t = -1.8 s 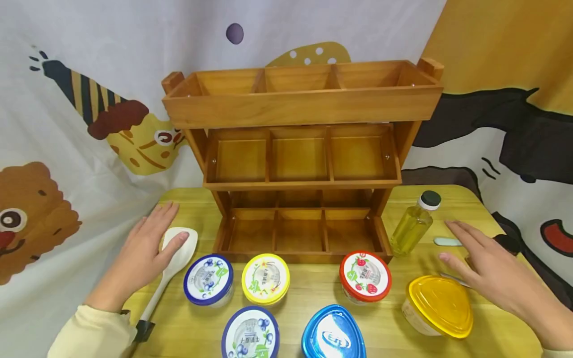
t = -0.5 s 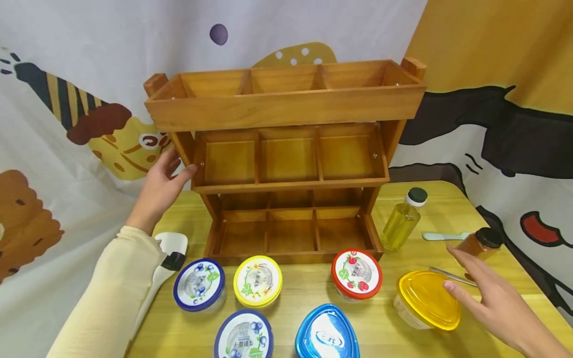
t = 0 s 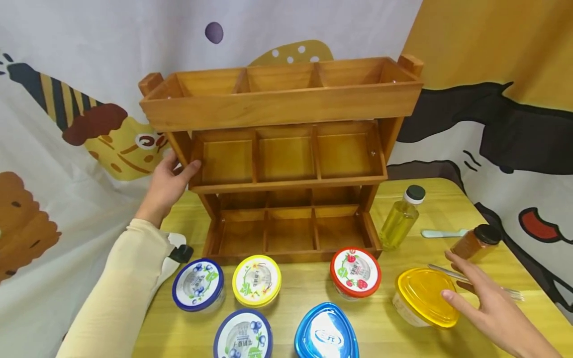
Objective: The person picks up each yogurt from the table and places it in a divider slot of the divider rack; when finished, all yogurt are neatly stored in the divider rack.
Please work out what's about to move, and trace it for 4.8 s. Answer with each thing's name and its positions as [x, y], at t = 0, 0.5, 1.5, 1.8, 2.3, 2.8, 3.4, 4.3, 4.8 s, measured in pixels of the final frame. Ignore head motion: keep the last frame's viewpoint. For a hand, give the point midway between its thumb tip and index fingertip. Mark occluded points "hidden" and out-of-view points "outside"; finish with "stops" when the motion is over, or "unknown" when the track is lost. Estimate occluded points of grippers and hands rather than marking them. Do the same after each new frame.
yogurt cup with gold triangular lid: [426, 297] [426, 297] [425, 296] [428, 298] [439, 280] [416, 245] [366, 222] [353, 216] [350, 220]
right hand: [443, 271] [443, 279] [433, 289] [436, 290] [447, 275] [428, 245] [375, 222] [360, 211] [355, 215]

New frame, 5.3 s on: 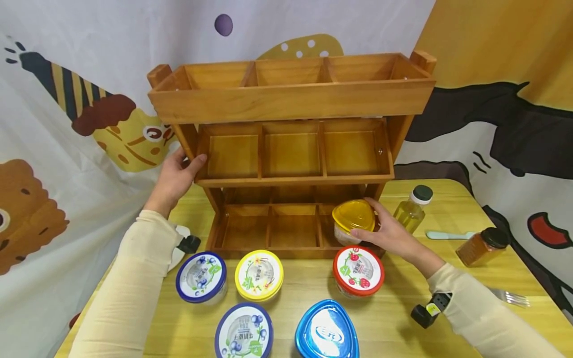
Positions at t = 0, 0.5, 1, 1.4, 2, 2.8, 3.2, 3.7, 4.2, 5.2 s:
right hand: [362, 214] [366, 213] [371, 220] [372, 241] [381, 259] [378, 272] [373, 273] [368, 272] [362, 269] [360, 269]

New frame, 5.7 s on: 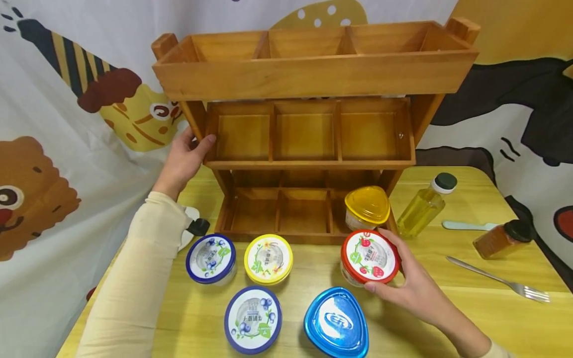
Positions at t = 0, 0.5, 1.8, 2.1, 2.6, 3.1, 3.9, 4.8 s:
red-rimmed strawberry yogurt cup: [370, 259] [368, 254] [347, 225] [337, 216] [319, 204] [308, 203] [303, 208] [307, 207]
right hand: [374, 257] [373, 252] [352, 224] [343, 213] [324, 201] [313, 200] [308, 204] [309, 204]

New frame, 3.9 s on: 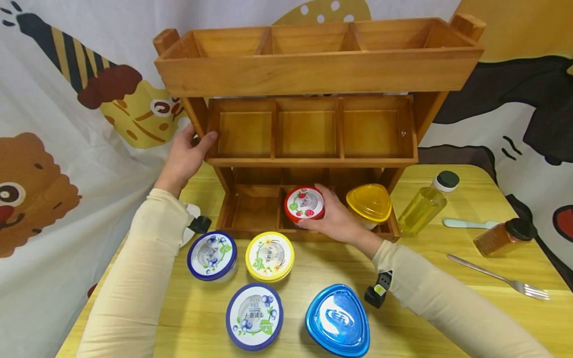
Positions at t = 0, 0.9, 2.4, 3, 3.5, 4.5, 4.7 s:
right hand: [309, 202] [311, 202] [346, 252] [347, 289] [349, 300] [341, 313] [342, 314]

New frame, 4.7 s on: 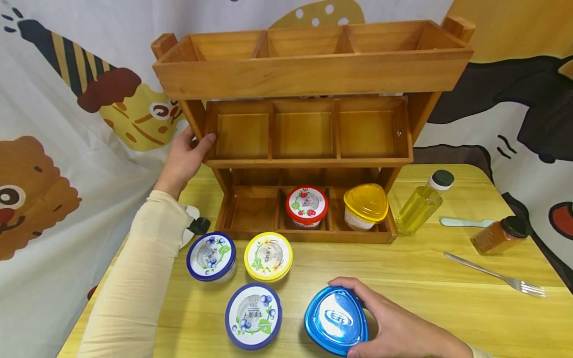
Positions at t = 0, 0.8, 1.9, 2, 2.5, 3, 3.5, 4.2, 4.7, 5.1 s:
yogurt cup with blue triangular lid: [337, 320] [352, 273] [293, 205] [287, 202] [267, 200] [254, 196] [248, 199] stops
right hand: [340, 312] [360, 269] [298, 199] [292, 195] [271, 192] [258, 188] [250, 190] [250, 190] [253, 186] [256, 196]

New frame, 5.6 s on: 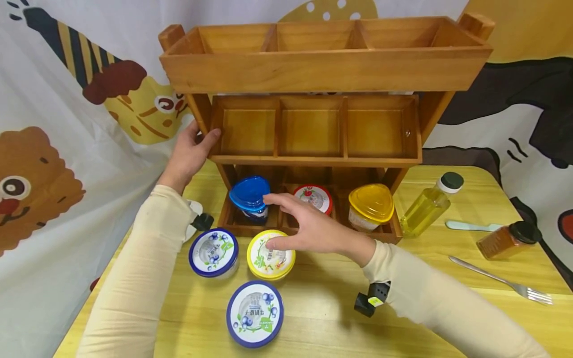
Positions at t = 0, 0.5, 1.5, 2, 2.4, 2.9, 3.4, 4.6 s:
yellow-rimmed round yogurt cup: [271, 255] [271, 255] [271, 255] [271, 255] [270, 255] [269, 256] [268, 254] [299, 230]
right hand: [266, 221] [276, 239] [284, 253] [281, 254] [278, 254] [275, 256] [275, 255] [309, 231]

